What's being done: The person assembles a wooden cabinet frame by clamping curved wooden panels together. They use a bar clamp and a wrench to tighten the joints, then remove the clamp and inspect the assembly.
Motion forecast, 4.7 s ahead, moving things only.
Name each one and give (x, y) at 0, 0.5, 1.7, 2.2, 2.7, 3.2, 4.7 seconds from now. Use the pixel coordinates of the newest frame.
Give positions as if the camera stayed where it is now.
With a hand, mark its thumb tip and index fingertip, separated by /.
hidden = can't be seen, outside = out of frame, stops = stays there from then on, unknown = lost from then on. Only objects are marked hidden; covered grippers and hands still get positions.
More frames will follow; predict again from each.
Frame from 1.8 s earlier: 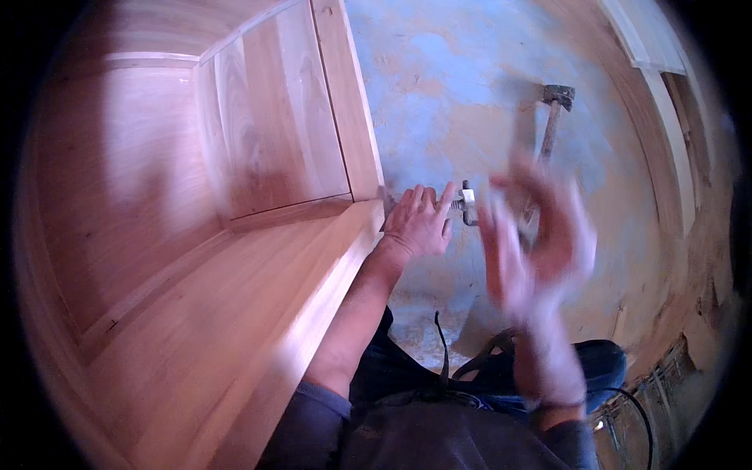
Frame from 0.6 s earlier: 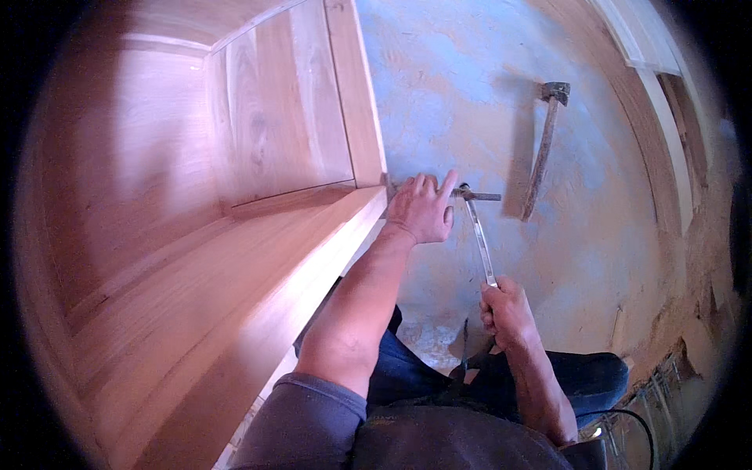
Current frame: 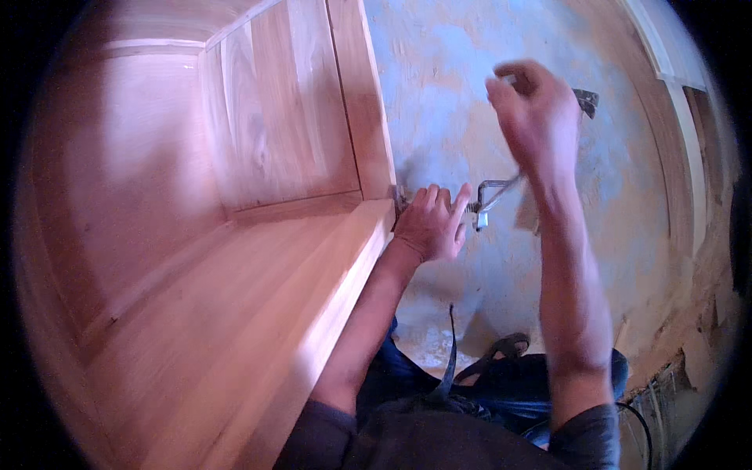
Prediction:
silver ring wrench: (505, 188) (509, 182) (491, 314) (540, 346) (499, 134) (490, 114) (479, 269)
long metal bar clamp: (470, 207) (468, 199) (381, 205) (398, 199) (403, 205) (408, 192) (318, 179)
left hand: (461, 229)/(464, 186) (460, 221)/(462, 182) (462, 216)/(468, 176) (463, 223)/(463, 181) (462, 227)/(465, 187) (467, 214)/(468, 173) (452, 228)/(448, 196)
right hand: (500, 81)/(504, 75) (519, 116)/(540, 124) (481, 333)/(508, 301) (505, 293)/(526, 276) (476, 31)/(491, 38) (457, 43)/(465, 42) (503, 273)/(509, 267)

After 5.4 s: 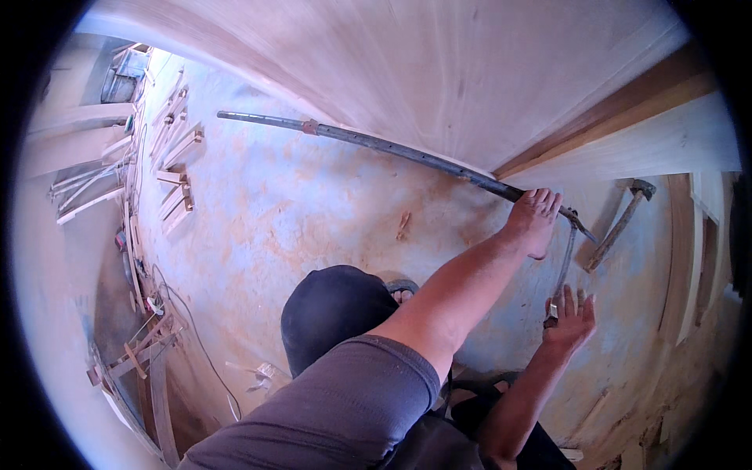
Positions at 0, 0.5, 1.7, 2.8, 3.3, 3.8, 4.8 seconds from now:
silver ring wrench: (565, 264) (583, 267) (595, 270) stops
long metal bar clamp: (405, 153) (446, 162) (439, 163) (423, 164) (433, 163) stops
wooden-handled hatchet hammer: (619, 223) (619, 223) (619, 223) (507, 239) (614, 309) (492, 231) (483, 223)
left hand: (538, 241)/(551, 196) (546, 227)/(557, 189) (348, 170)/(344, 147) (288, 108)/(289, 105) (289, 108)/(281, 113) (299, 108)/(296, 108) (293, 104)/(295, 104)
right hand: (591, 297)/(578, 289) (567, 289)/(560, 274) (559, 275)/(560, 279) (522, 246)/(524, 244) (626, 286)/(624, 286) (510, 254)/(515, 249) (494, 250)/(501, 242)

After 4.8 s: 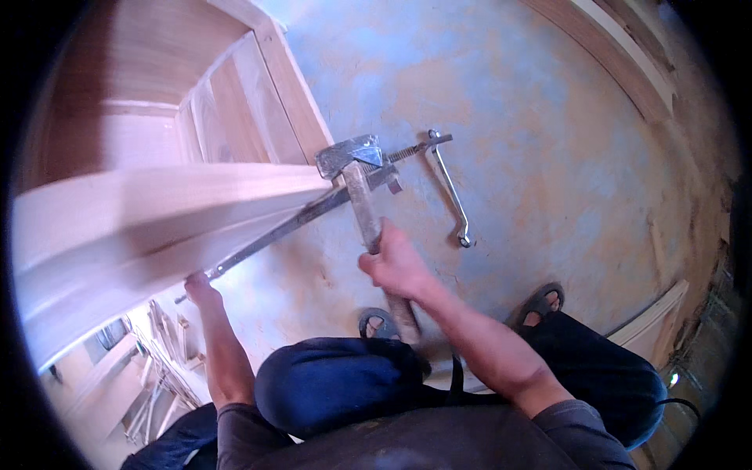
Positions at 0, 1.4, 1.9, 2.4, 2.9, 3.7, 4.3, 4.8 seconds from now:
wooden-handled hatchet hammer: (370, 226) (420, 200) (388, 226) (448, 213) (391, 235) (391, 228) (372, 267) (263, 323)
left hand: (196, 272)/(197, 271) (149, 340)/(153, 336) (140, 325)/(145, 320) (130, 304)/(136, 299) (129, 289)/(135, 284) (131, 284)/(138, 278) (299, 280)/(306, 274) (269, 308)/(273, 308)
right hand: (366, 258)/(375, 240) (410, 230)/(415, 222) (383, 249)/(390, 234) (443, 242)/(445, 231) (392, 245)/(391, 235) (387, 239)/(390, 229) (394, 286)/(399, 266) (380, 309)/(373, 285)

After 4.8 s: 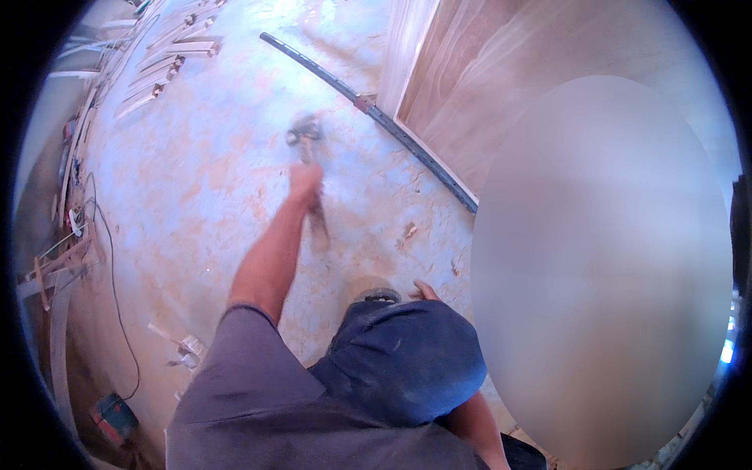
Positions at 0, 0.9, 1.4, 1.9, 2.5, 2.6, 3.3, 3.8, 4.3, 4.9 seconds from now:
silver ring wrench: (526, 330) (526, 329) (526, 323) (555, 307) (562, 282) (558, 278) (517, 307) (526, 322) (527, 247) (527, 247)
long metal bar clamp: (405, 139) (405, 139) (464, 202) (461, 201) (473, 210) (463, 200) (446, 187) (449, 190) (456, 193) (456, 193)
wooden-handled hatchet hammer: (310, 176) (318, 195) (329, 197) stops
left hand: (315, 172)/(315, 176) (323, 212)/(316, 186) (446, 174)/(438, 176) (444, 177)/(442, 179) (458, 186)/(456, 184) (456, 184)/(456, 182) (448, 177)/(449, 180) (448, 180)/(449, 184) (452, 183)/(453, 185) (449, 179)/(446, 176)
right hand: (405, 303)/(413, 284) (510, 343)/(514, 343) (511, 335)/(513, 329) (551, 321)/(544, 314) (565, 264)/(565, 260) (562, 275)/(564, 273) (502, 310)/(494, 316) (512, 313)/(505, 315) (532, 280)/(530, 270) (533, 289)/(533, 275)

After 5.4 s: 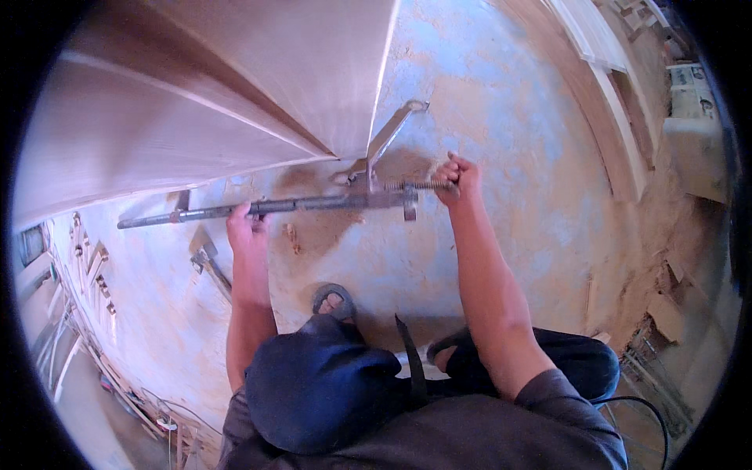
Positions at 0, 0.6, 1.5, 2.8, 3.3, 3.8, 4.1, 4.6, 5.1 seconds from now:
silver ring wrench: (385, 139) (385, 139) (385, 139) (478, 186) (309, 264) (314, 256) (340, 236) (334, 230) (299, 295)
long metal bar clamp: (288, 204) (286, 274) (268, 271) (246, 264) (239, 259) (240, 248) (248, 230) (238, 243) (197, 340)
left hand: (244, 201)/(244, 199) (251, 266)/(251, 268) (251, 267)/(256, 267) (230, 300)/(212, 295) (212, 253)/(219, 251) (217, 247)/(226, 246) (226, 241)/(238, 236) (207, 235)/(220, 230) (111, 370)/(125, 357)
right hand: (456, 155)/(452, 156) (378, 159)/(383, 143) (351, 151)/(366, 145) (471, 199)/(473, 203) (369, 295)/(377, 288) (364, 289)/(373, 276) (369, 283)/(380, 267) (379, 253)/(369, 237) (388, 300)/(392, 266)

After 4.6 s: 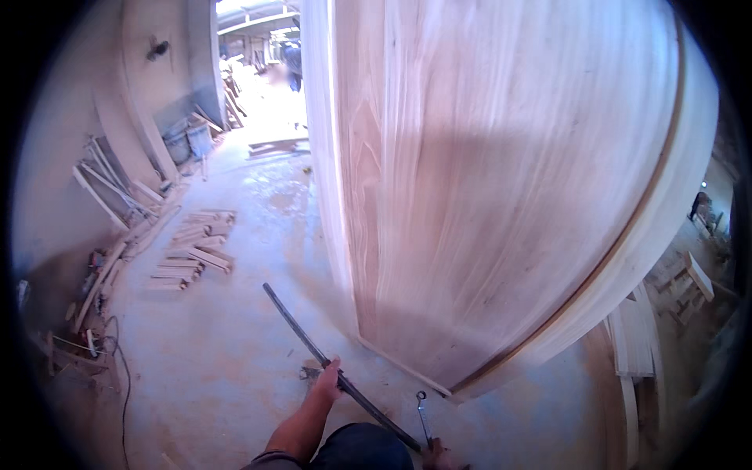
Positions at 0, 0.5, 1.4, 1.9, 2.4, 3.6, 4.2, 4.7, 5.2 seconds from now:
silver ring wrench: (423, 421) (461, 401) (629, 383) (660, 392) (649, 393) (664, 392) (640, 434) (634, 432) (630, 430)
long metal bar clamp: (343, 383) (351, 396) (497, 468) outside outside (621, 411) (595, 443) (601, 447) (602, 448)
wooden cabinet frame: (493, 188) (493, 188) (493, 188) (493, 188) (493, 188) (459, 198) (459, 188) (428, 194) (386, 218)
left hand: (334, 360)/(340, 366) (280, 337)/(297, 348) (293, 323)/(333, 373) outside outside (560, 43)/(548, 30) (542, 25)/(518, 4) (468, 2)/(447, 2) (404, 25)/(392, 17)
right hand: (429, 452)/(432, 439) (475, 436)/(480, 428) (655, 426)/(643, 422) unknown

